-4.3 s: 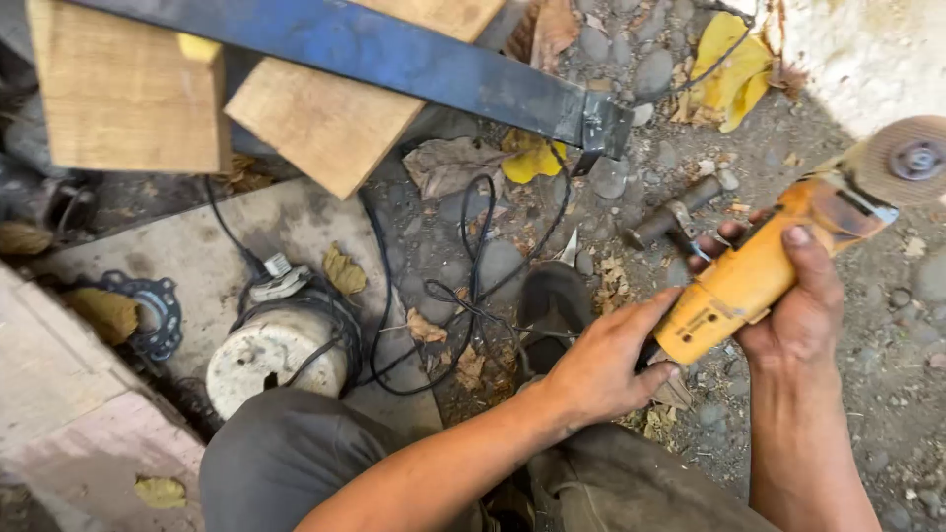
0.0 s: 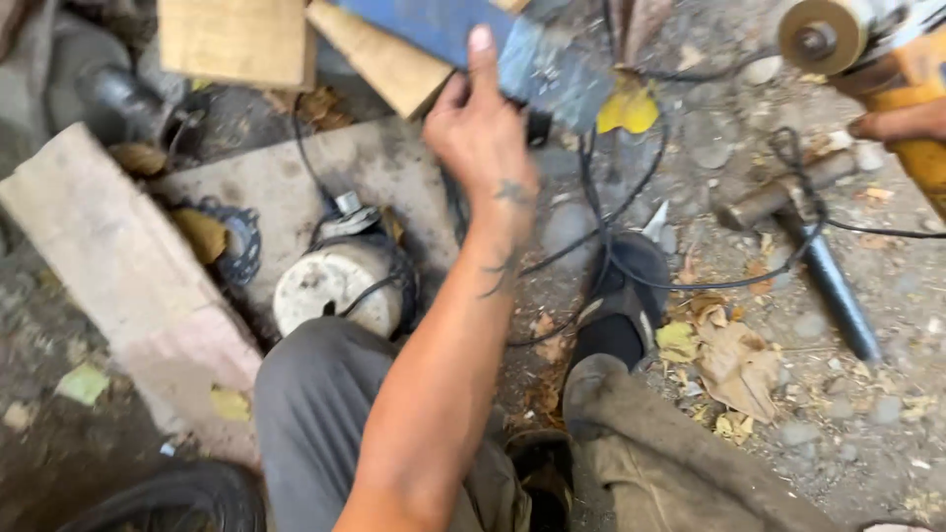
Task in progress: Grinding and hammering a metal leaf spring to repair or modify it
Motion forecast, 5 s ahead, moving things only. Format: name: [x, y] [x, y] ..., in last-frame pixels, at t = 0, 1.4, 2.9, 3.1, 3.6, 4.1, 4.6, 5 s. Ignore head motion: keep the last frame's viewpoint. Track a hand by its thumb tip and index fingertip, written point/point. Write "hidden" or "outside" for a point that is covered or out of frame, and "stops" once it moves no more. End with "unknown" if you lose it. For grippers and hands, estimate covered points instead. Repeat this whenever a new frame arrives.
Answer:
yellow angle grinder: hidden [715, 10] outside outside outside [737, 3] outside outside
dark metal leaf spring: [458, 33] [532, 62] [532, 62] [532, 62] [532, 62] [532, 62] [477, 42] outside
left hand: [475, 32]/[502, 73] [641, 145]/[721, 68] [659, 127]/[732, 103] [664, 123]/[760, 100] [718, 115]/[799, 99] [655, 137]/[707, 159] [477, 102]/[503, 111] [414, 10]/[471, 60]

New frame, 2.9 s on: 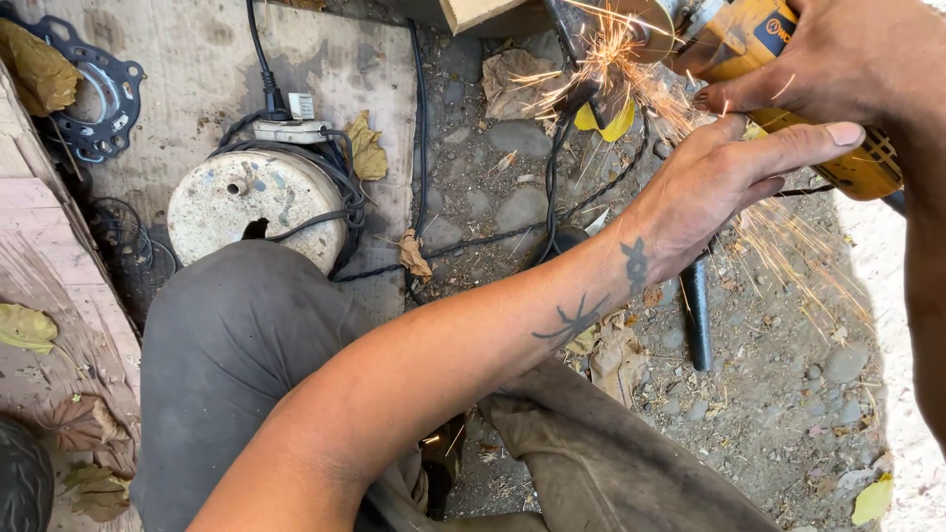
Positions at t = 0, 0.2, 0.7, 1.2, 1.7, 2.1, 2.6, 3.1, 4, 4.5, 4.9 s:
yellow angle grinder: [761, 59] [767, 54] [770, 73] [764, 74] [831, 84] [846, 122] [858, 162] [779, 181] [778, 206] [760, 124] [697, 100]
dark metal leaf spring: [579, 41] [579, 41] [579, 41] [579, 41] outside outside outside outside outside outside outside
left hand: [829, 151]/[824, 155] [835, 149]/[840, 161] [831, 160]/[863, 172] [830, 158]/[808, 196] [575, 43]/[553, 69] outside outside outside outside outside [626, 244]/[642, 232]
right hand: [726, 112]/[753, 54] [738, 112]/[750, 78] [750, 130]/[745, 84] [730, 123]/[757, 63] [772, 98]/[818, 77] [794, 123]/[851, 135] [804, 155]/[855, 158] [744, 164]/[761, 169] [755, 205]/[761, 186] [759, 100]/[733, 110] [677, 84]/[656, 117]

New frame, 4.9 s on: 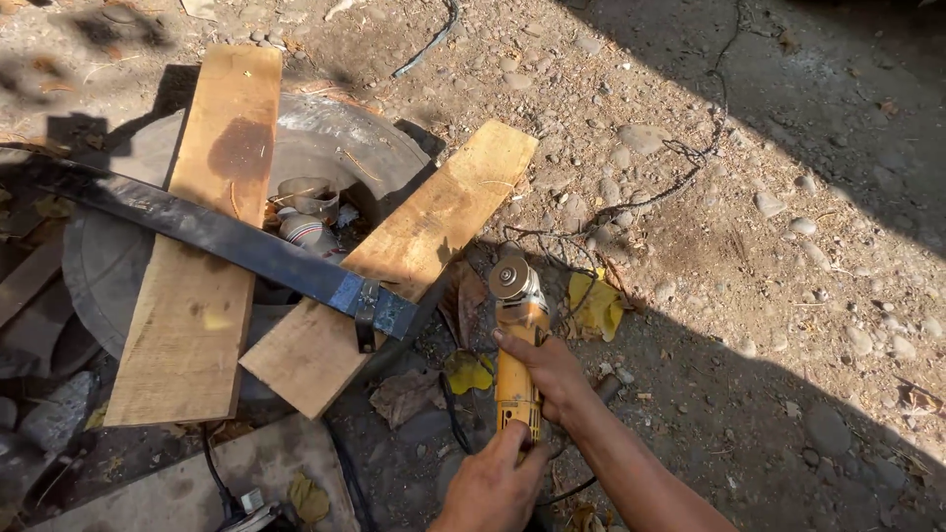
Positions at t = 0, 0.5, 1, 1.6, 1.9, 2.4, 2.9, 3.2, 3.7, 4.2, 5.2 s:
yellow angle grinder: [517, 347] [527, 360] [527, 371] [538, 367] [542, 358] [536, 344] [337, 321] [320, 338] [334, 340] [337, 339] [356, 327]
left hand: [536, 469]/[542, 452] [534, 470]/[531, 463] [530, 475]/[537, 434] [543, 474]/[532, 410] [545, 472]/[527, 398] [552, 456]/[503, 369] [447, 390]/[385, 368] [440, 391]/[369, 383] [450, 400]/[380, 398] [444, 396]/[383, 390] [448, 401]/[359, 383]
right hand: [502, 344]/[509, 363] [510, 350]/[511, 369] [515, 354]/[514, 369] [523, 357]/[524, 361] [525, 352]/[519, 354] [519, 340]/[520, 329] [330, 385]/[352, 322] [323, 383]/[328, 336] [333, 386]/[331, 323] [336, 378]/[330, 319] [343, 383]/[345, 310]

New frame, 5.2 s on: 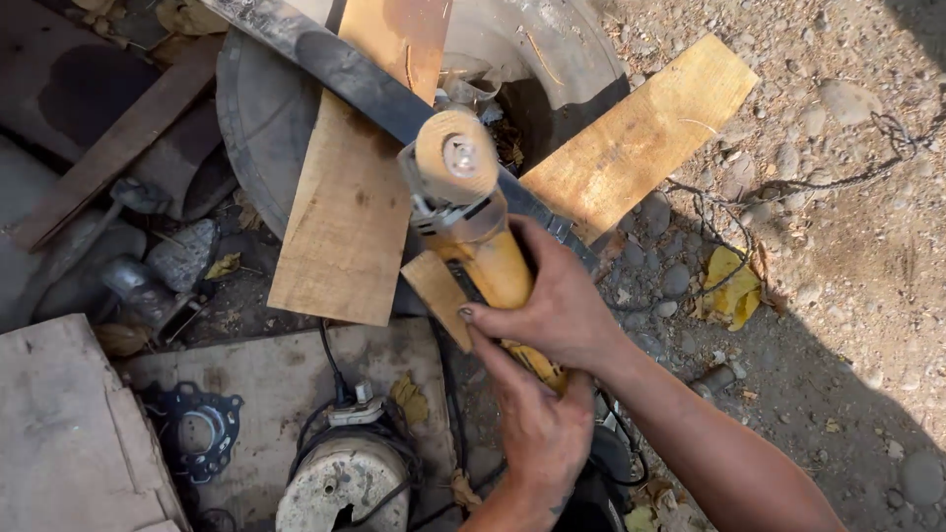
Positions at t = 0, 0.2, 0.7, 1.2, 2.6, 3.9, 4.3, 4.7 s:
yellow angle grinder: [495, 259] [607, 293] [705, 311] [715, 302] [653, 179] [639, 172] stops
left hand: [575, 368]/[476, 319] [619, 428]/[556, 322] [667, 458]/[699, 375] [688, 446]/[711, 365] [715, 258]/[757, 255] [672, 283]/[727, 274] [675, 277]/[729, 261] [666, 289]/[729, 268]
right hand: [478, 318]/[488, 235] [577, 331]/[563, 278] [677, 329]/[666, 305] [681, 321]/[679, 299] [673, 209]/[688, 152] [678, 180]/[713, 119] [677, 182]/[698, 120] [679, 179]/[704, 118]

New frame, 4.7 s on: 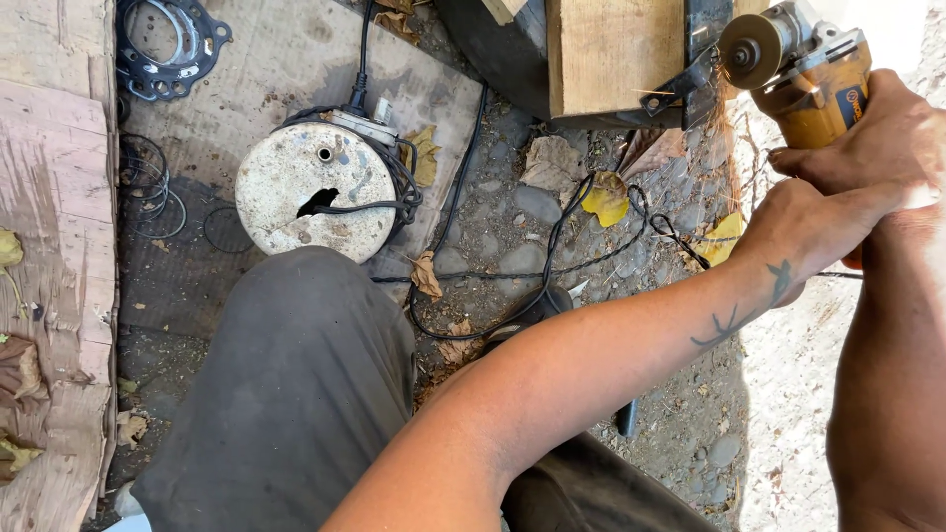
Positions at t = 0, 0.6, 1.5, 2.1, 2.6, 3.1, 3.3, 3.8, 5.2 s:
yellow angle grinder: [820, 106] [829, 98] [829, 96] [831, 88] [823, 75] [821, 84] [820, 89] [805, 103] [795, 181]
left hand: [905, 193]/[864, 230] [917, 182]/[867, 231] [917, 184]/[869, 225] [915, 173]/[868, 222] [903, 159]/[872, 204] [909, 167]/[860, 210] [899, 173]/[848, 216] [872, 194]/[841, 213] [763, 286]/[760, 186]
right hand: [784, 156]/[854, 115] [797, 144]/[860, 96] [800, 154]/[870, 103] [801, 146]/[868, 95] unknown

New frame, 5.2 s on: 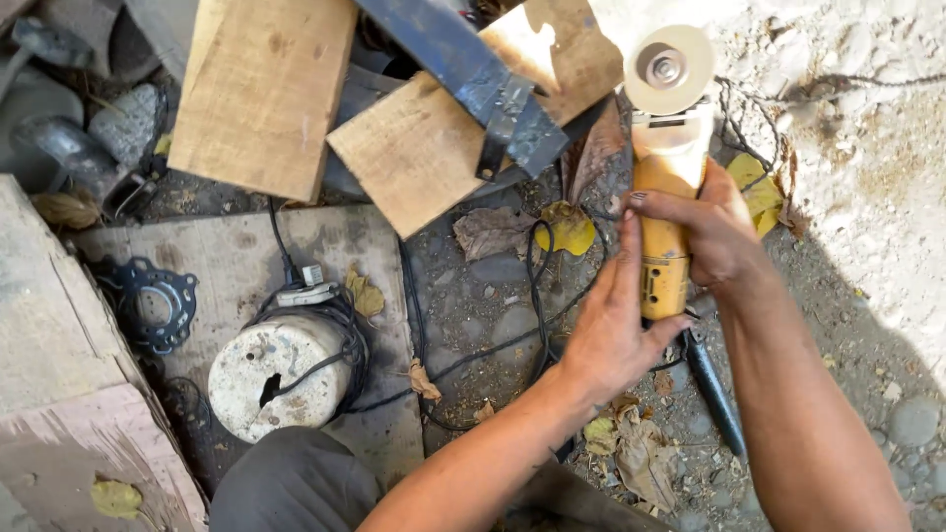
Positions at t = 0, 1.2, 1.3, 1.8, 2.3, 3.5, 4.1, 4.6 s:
yellow angle grinder: [667, 180] [645, 153] [644, 153] [638, 141] [677, 148] [390, 256] [375, 261] [52, 346]
left hand: [684, 317]/[626, 210] [694, 238]/[630, 188] [695, 236]/[627, 190] [694, 238]/[661, 227] [681, 275]/[659, 168] [491, 398]/[413, 321] [488, 398]/[407, 331] [223, 368]/[147, 368]
right hand: [625, 207]/[653, 173] [617, 174]/[644, 129] [615, 172]/[647, 127] [617, 176]/[648, 126] [651, 137]/[681, 99] [381, 307]/[415, 259] [382, 302]/[411, 244] [617, 225]/[609, 210]

